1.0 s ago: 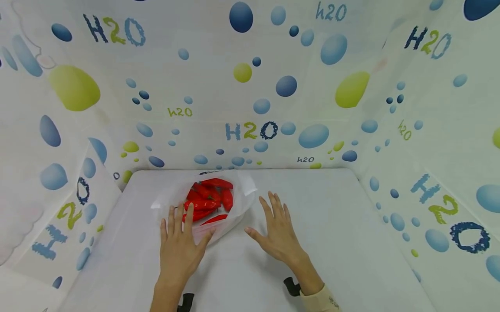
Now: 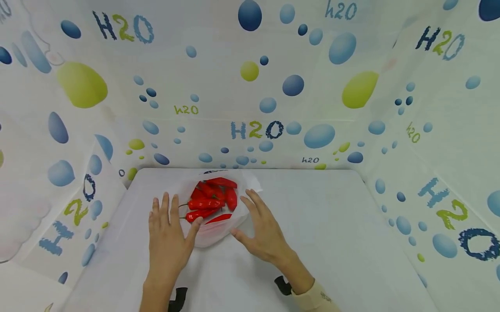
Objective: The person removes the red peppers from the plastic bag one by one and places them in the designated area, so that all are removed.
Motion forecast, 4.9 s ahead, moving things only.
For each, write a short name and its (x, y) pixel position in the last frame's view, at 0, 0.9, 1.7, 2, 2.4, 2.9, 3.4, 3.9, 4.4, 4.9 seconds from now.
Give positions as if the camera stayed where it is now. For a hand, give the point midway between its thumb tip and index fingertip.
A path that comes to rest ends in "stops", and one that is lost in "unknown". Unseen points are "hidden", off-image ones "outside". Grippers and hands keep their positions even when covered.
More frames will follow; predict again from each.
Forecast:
red pepper: (205, 204) (205, 204) (205, 204) (205, 204) (202, 204) (203, 203) (204, 203) (208, 202) (207, 199) (212, 195)
left hand: (182, 208) (166, 204) (154, 202) (155, 201) (156, 199) stops
right hand: (230, 213) (207, 206) (203, 204) (203, 205) (206, 205) (209, 205) (209, 207) (213, 206) (216, 205) (220, 204)

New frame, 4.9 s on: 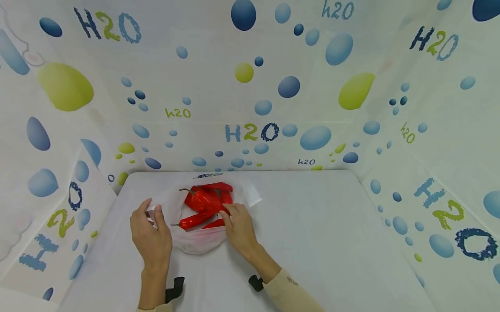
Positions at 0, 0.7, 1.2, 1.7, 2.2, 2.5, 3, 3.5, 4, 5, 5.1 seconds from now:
red pepper: (207, 201) (216, 199) (227, 196) (237, 192) (252, 188) (262, 187) (270, 186) (275, 189) (278, 191) (280, 195) (280, 196)
right hand: (215, 209) (222, 208) (231, 206) (241, 204) (254, 201) (264, 199) (270, 199) (274, 202) (277, 202) stops

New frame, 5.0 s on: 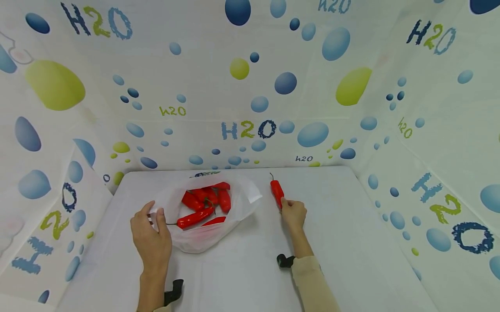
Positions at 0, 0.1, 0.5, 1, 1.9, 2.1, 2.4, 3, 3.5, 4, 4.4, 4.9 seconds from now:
right hand: (277, 201) (278, 201) (279, 200) (282, 201) (273, 184) (264, 183) (249, 186) (217, 198) (207, 212) (206, 220) (208, 223) (210, 225)

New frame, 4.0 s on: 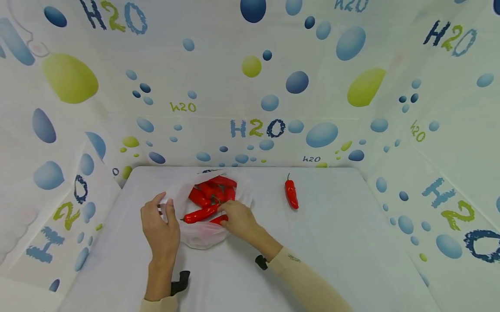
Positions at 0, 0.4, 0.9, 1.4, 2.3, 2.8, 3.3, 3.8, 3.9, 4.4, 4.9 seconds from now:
red pepper: (218, 221) (217, 222) (218, 224) (221, 224) (222, 221) (223, 216) (227, 212) (234, 204) (235, 204) (243, 196) (253, 189)
right hand: (213, 217) (215, 220) (216, 222) (220, 224) (222, 221) (225, 219) (229, 216) (235, 211) (236, 211) (242, 205) (252, 199)

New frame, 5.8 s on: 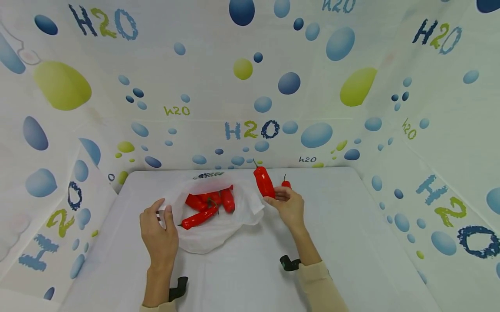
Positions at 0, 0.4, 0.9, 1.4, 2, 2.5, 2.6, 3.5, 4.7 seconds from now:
red pepper: (264, 183) (273, 181) (281, 183) (289, 187) (298, 191) (298, 193) (298, 195) (297, 197) (293, 202)
right hand: (263, 194) (271, 192) (278, 193) (286, 196) (294, 198) (295, 201) (294, 201) (295, 200) (267, 189)

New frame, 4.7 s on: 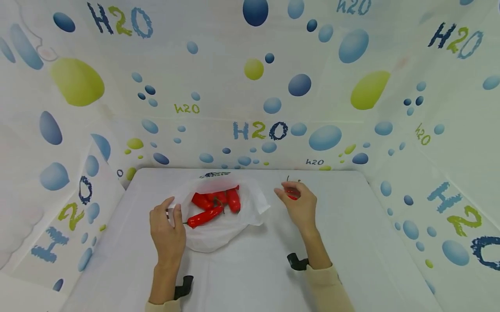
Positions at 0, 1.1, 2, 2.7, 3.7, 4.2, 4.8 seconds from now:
right hand: (273, 187) (228, 200) (215, 211) (209, 215) (210, 218) (208, 221) (213, 216)

